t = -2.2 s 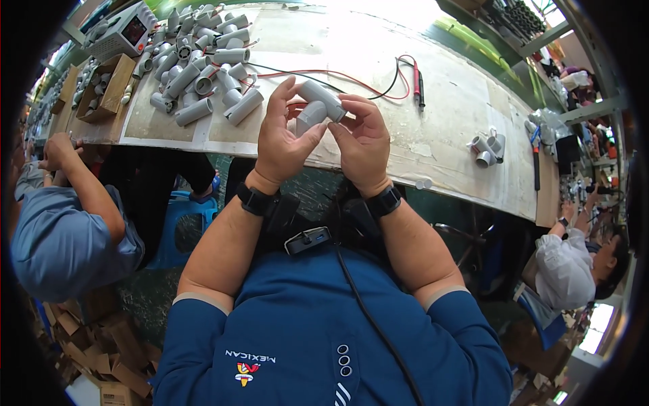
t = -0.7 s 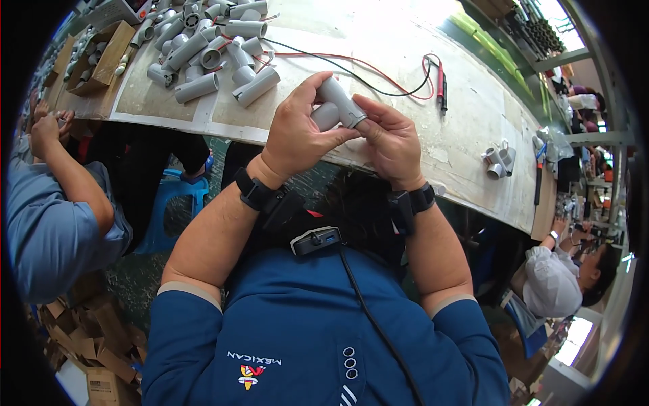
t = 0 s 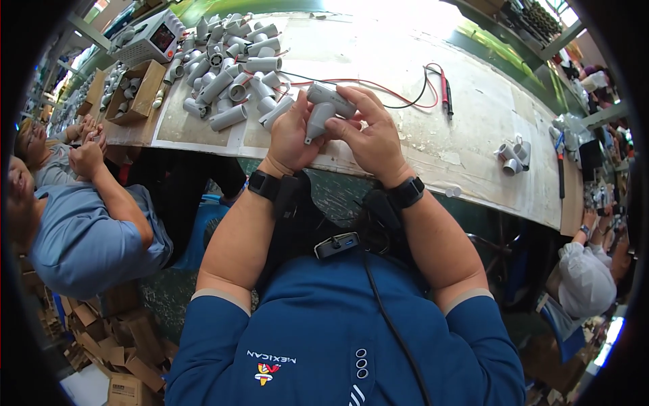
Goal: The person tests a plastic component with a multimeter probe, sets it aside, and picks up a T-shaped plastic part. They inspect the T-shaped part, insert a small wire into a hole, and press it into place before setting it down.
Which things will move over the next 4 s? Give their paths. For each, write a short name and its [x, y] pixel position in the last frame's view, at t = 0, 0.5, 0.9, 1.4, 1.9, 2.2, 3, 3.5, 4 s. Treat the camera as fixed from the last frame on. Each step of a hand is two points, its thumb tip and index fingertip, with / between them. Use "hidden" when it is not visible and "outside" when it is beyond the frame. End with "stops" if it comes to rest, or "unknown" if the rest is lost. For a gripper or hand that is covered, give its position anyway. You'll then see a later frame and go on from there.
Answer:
gray T-shaped plastic part: [327, 105] [347, 108] [352, 113] [358, 109] [356, 105] [355, 102] [351, 106] [355, 103] [353, 98]
left hand: [296, 89]/[334, 94] [313, 96]/[333, 92] [323, 108]/[332, 94] [326, 110]/[334, 100] [322, 106]/[332, 99] [320, 107]/[330, 97] [328, 112]/[332, 94] stops
right hand: [330, 124]/[337, 88] [358, 115]/[360, 92] [374, 103]/[364, 93] [383, 91]/[362, 99] [384, 88]/[362, 98] [381, 89]/[362, 98] [381, 94]/[360, 97] [382, 94]/[365, 103] [380, 95]/[363, 97]

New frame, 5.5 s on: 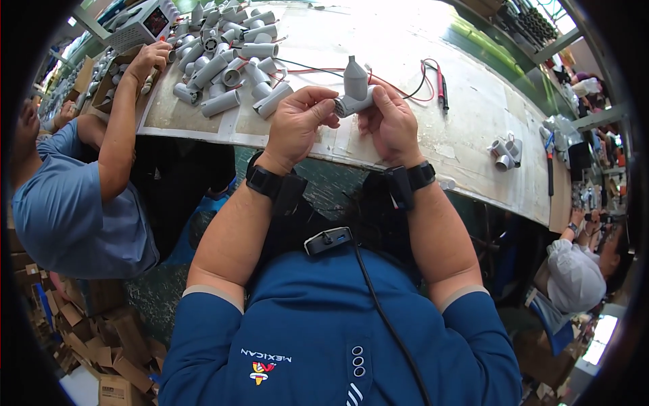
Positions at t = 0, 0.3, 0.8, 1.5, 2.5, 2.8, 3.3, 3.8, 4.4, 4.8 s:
gray T-shaped plastic part: [356, 93] [356, 97] [359, 101] [371, 123] [408, 127] [389, 125] [347, 119] [337, 113] [303, 90] [326, 104]
left hand: [329, 102]/[336, 94] [331, 103]/[335, 99] [342, 109]/[342, 106] [316, 102]/[314, 93] [341, 115]/[343, 113] [355, 121]/[360, 111] [341, 117]/[347, 94] [351, 126]/[349, 89] [285, 90]/[305, 74] [323, 115]/[317, 79]
right hand: [379, 87]/[360, 82] [378, 89]/[362, 77] [381, 93]/[369, 84] [387, 128]/[395, 104] [431, 130]/[423, 113] [409, 131]/[413, 109] [377, 129]/[368, 136] [364, 116]/[365, 120] [369, 129]/[370, 119] [359, 137]/[359, 130]

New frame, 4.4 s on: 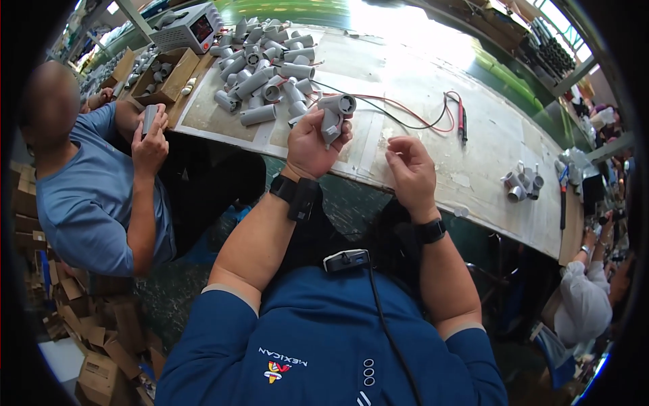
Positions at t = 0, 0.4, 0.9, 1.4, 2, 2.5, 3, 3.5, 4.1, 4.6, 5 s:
gray T-shaped plastic part: [335, 112] [357, 126] [385, 143] [381, 151] [217, 82] [251, 55] [353, 14] [336, 9] outside stops
left hand: [318, 110]/[337, 98] [351, 137]/[347, 104] [368, 159]/[372, 123] [375, 136]/[382, 135] [202, 80]/[212, 74] [244, 47]/[253, 47] [341, 18]/[337, 13] [327, 7]/[325, 1] [355, 159]/[357, 154] stops
right hand: [391, 154]/[393, 145] [381, 161]/[382, 154] [375, 162]/[383, 139] [384, 173]/[398, 149] [383, 173]/[389, 155] [379, 173]/[382, 161] [372, 187]/[375, 173] [372, 187]/[375, 175] [376, 174]/[378, 168] stops

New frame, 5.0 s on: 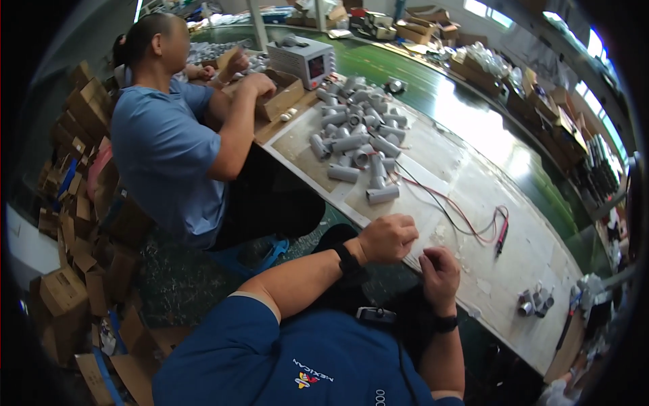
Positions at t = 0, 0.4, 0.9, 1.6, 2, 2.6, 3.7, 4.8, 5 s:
gray T-shaped plastic part: hidden hidden hidden [234, 47] [234, 47] [234, 47] [298, 139] [439, 253] [437, 250]
left hand: [410, 240]/[411, 237] [405, 235]/[406, 232] [406, 227]/[407, 225] [406, 230]/[407, 227] [410, 230]/[411, 227] [362, 175]/[366, 174] [287, 141]/[310, 142] [418, 253]/[431, 233] [417, 250]/[431, 232]
right hand: [421, 257]/[425, 253] [418, 258]/[421, 254] [428, 255]/[425, 254] [427, 252]/[426, 253] [430, 248]/[429, 248] [431, 250]/[431, 248] [426, 253]/[426, 251] [444, 255]/[448, 244] [443, 257]/[450, 244]

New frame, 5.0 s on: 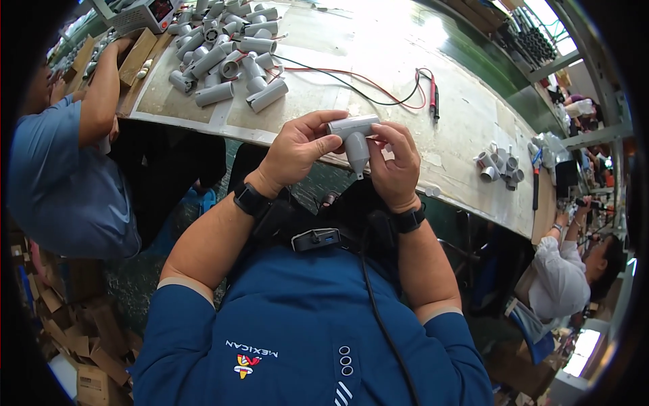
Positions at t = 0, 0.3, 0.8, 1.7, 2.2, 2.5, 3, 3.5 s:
gray T-shaped plastic part: [354, 134] [358, 122] [359, 111] [356, 4] outside stops
left hand: [337, 143]/[346, 116] [340, 140]/[347, 111] [344, 130]/[350, 100] [326, 133]/[324, 127] [328, 135]/[324, 130] [325, 131]/[322, 128] [316, 124]/[314, 121] unknown
right hand: [372, 140]/[375, 122] [367, 139]/[383, 108] [373, 140]/[388, 117] [371, 16]/[369, 18] [355, 15]/[360, 15] [364, 12]/[369, 11] [420, 174]/[417, 169] [475, 184]/[481, 178]

